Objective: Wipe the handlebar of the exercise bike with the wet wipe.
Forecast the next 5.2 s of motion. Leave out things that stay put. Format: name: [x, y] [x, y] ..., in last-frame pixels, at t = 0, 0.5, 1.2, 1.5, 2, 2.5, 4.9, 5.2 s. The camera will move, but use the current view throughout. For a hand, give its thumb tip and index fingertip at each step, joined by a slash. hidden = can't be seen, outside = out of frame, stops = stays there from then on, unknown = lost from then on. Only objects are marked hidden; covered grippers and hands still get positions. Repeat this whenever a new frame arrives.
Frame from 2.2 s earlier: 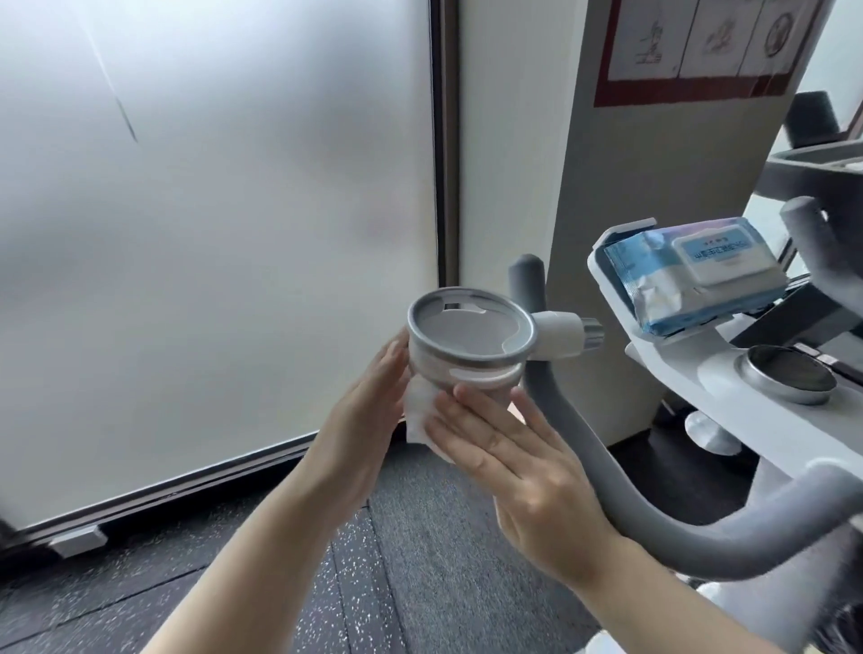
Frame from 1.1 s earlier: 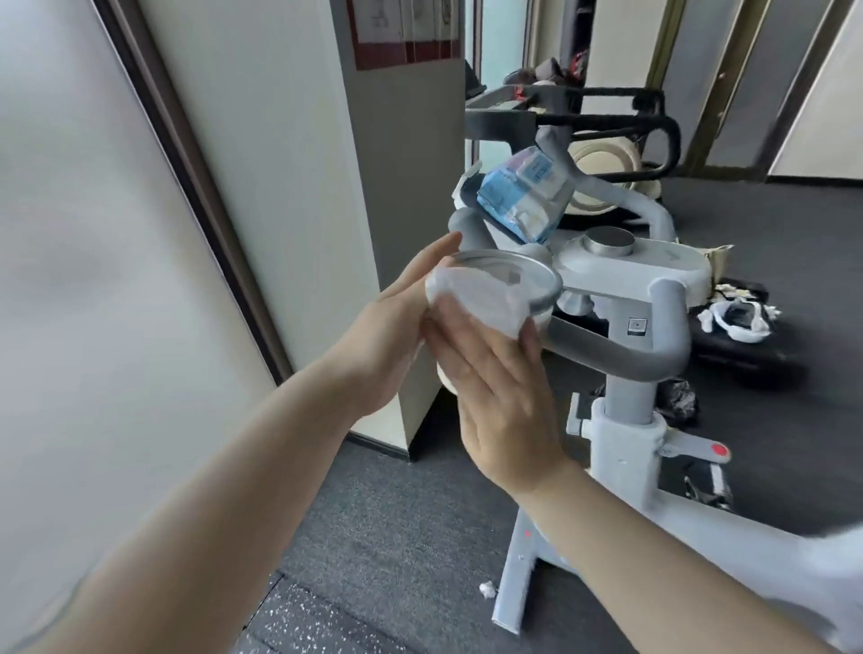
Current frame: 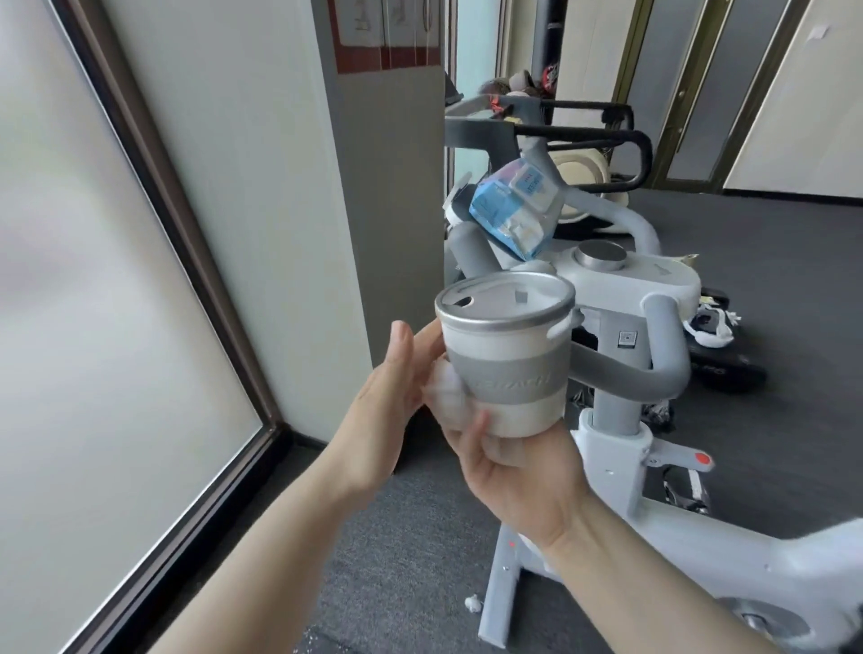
white wet wipe: [456, 405] [550, 358] [419, 338] [414, 368] [466, 187] [444, 241] [577, 403] [523, 374]
left hand: [409, 322]/[479, 309] [469, 335]/[491, 306] [405, 346]/[436, 357] [395, 286]/[400, 308] [443, 193]/[453, 195] [446, 246]/[477, 260] [480, 294]/[512, 289] [456, 298]/[500, 300]
right hand: [502, 374]/[449, 379] [549, 361]/[561, 306] [380, 392]/[379, 336] [451, 298]/[458, 253] [487, 335]/[477, 335] [530, 231]/[526, 191] [574, 390]/[585, 372] [504, 360]/[579, 319]

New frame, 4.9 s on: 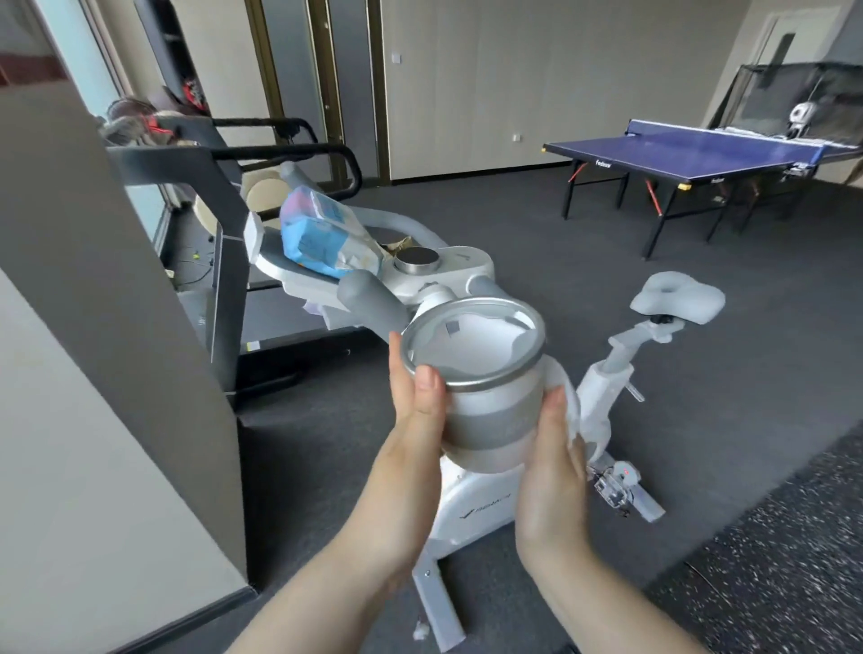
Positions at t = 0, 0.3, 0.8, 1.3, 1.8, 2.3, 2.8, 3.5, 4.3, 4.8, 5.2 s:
white wet wipe: [564, 394] [531, 395] [516, 477] [552, 359] [453, 467] [595, 294] [523, 330] [504, 304] [480, 288] [476, 290] [490, 300]
left hand: [428, 342]/[419, 322] [399, 358]/[427, 339] [539, 356]/[461, 280] [534, 359]/[507, 295] [529, 364]/[509, 303] [514, 424]/[506, 319] [598, 434]/[654, 358] [522, 330]/[525, 359] [517, 329]/[516, 353] [518, 327]/[514, 360] [512, 326]/[522, 360]
right hand: [560, 384]/[547, 364] [518, 394]/[541, 324] [527, 431]/[482, 406] [555, 349]/[509, 348] [496, 408]/[443, 398] [587, 318]/[593, 273] [540, 338]/[505, 342] [517, 303]/[482, 305] [494, 286]/[465, 296] [496, 296]/[473, 302] [500, 292]/[480, 302]

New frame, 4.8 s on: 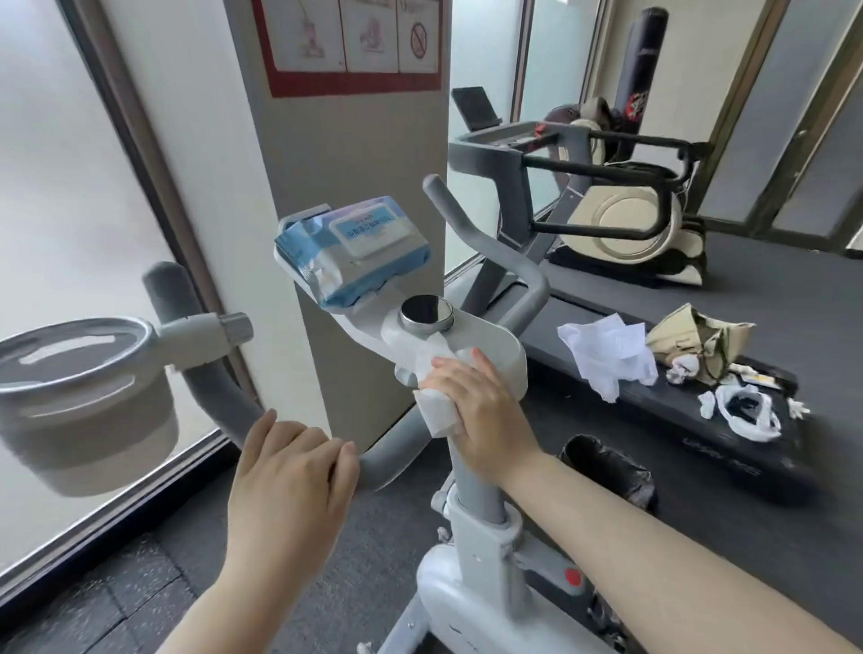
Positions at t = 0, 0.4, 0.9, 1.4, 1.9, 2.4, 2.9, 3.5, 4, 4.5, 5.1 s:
white wet wipe: [434, 384] [432, 406] [420, 406] [381, 463] [404, 452] [458, 341] [476, 341] [459, 329] [492, 315] [513, 319] [523, 293]
left hand: [338, 442]/[336, 476] [327, 432]/[323, 480] [325, 431]/[310, 469] [314, 430]/[311, 474] [338, 438]/[340, 484] [457, 420]/[420, 372] [453, 375]/[405, 359] [451, 407]/[400, 388] [503, 335]/[480, 294] [512, 339]/[488, 333] [524, 333]/[482, 315]
right hand: [450, 410]/[426, 393] [447, 407]/[428, 400] [438, 410]/[412, 395] [396, 473]/[372, 448] [436, 469]/[382, 438] [465, 363]/[442, 321] [489, 379]/[469, 348] [474, 360]/[469, 338] [489, 306]/[462, 300] [523, 343]/[494, 317] [529, 306]/[500, 300]

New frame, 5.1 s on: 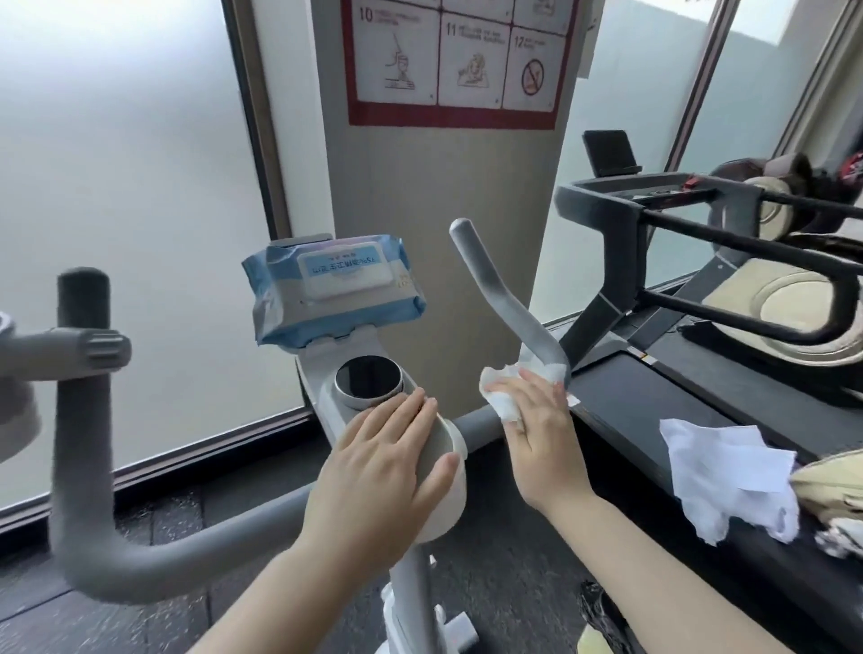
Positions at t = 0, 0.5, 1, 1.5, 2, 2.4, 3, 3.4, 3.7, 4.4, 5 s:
white wet wipe: [512, 387] [398, 429] [359, 422] [341, 383] [360, 386] [390, 397] [388, 391] [377, 421] [499, 404] [502, 316] [532, 339]
left hand: [454, 451]/[434, 403] [305, 488]/[322, 428] [323, 481]/[327, 491] [307, 497]/[335, 430] [310, 452]/[325, 388] [356, 419]/[325, 359] [326, 447]/[332, 387] [318, 443]/[329, 386] [359, 440]/[383, 403] [437, 457]/[451, 420] [436, 447]/[451, 418]
right hand: [510, 407]/[484, 386] [403, 479]/[357, 426] [334, 487]/[318, 460] [328, 382]/[337, 350] [381, 431]/[321, 413] [355, 396]/[400, 356] [376, 464]/[352, 417] [336, 491]/[327, 463] [496, 412]/[472, 399] [500, 337]/[500, 303] [523, 345]/[525, 300]

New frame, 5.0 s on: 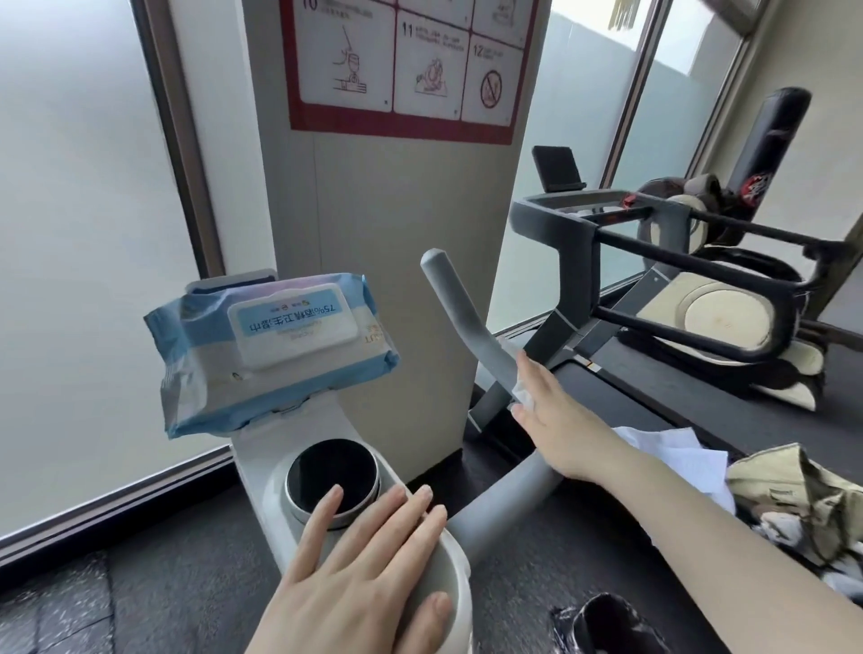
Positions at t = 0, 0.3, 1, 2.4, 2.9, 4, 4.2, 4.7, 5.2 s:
white wet wipe: [523, 394] [437, 309] [503, 411] [483, 477] [490, 484] [370, 573] [398, 564] outside outside
left hand: [435, 581]/[445, 522] [436, 599]/[451, 525] [437, 599]/[452, 526] [438, 593]/[426, 509] [419, 610]/[408, 547] outside outside/[291, 573] [314, 540]/[327, 484] [311, 591]/[332, 534]
right hand: [514, 402]/[512, 346] [449, 272]/[445, 284] [515, 339]/[513, 368] [469, 568]/[437, 506] [489, 486]/[471, 491] [401, 450]/[339, 492] [356, 447]/[359, 459] [359, 595]/[346, 519] outside/[361, 627]

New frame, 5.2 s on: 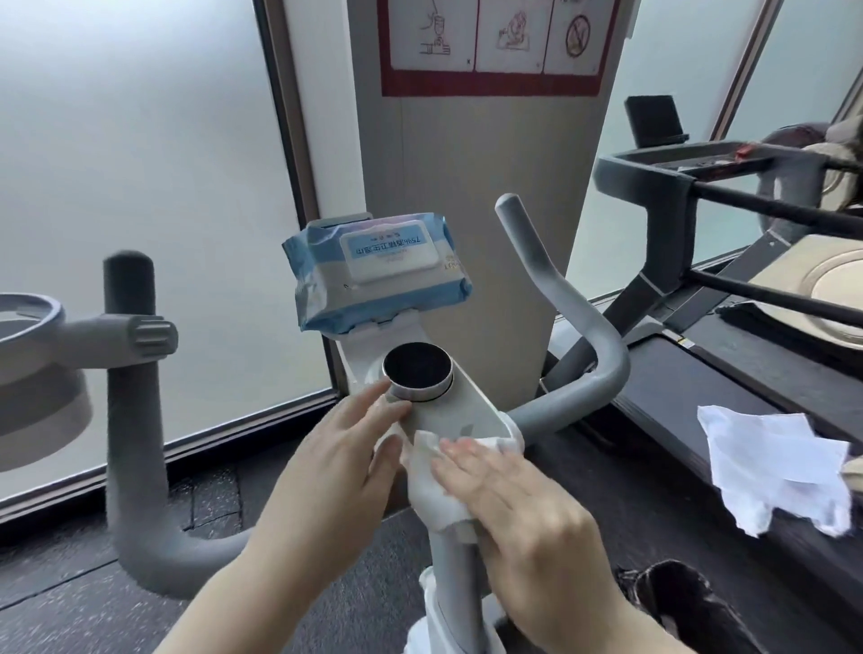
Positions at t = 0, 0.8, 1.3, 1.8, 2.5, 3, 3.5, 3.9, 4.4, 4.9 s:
white wet wipe: [442, 479] [454, 419] [448, 456] [537, 384] [485, 429] [537, 380] [547, 292] [502, 192] [610, 397] [539, 477]
left hand: [402, 426]/[416, 401] [419, 465]/[433, 405] [402, 470]/[397, 421] [435, 452]/[449, 431] [427, 437]/[430, 401] [498, 443]/[497, 406] [497, 454]/[498, 406] [496, 452]/[499, 409] [496, 448]/[495, 410] [438, 474]/[430, 407]
right hand: [474, 489]/[437, 457] [465, 442]/[443, 401] [454, 485]/[427, 450] [550, 388]/[529, 373] [499, 465]/[471, 424] [572, 379]/[549, 385] [560, 307]/[579, 292] [500, 175]/[490, 203] [612, 377]/[573, 372] [524, 470]/[487, 456]

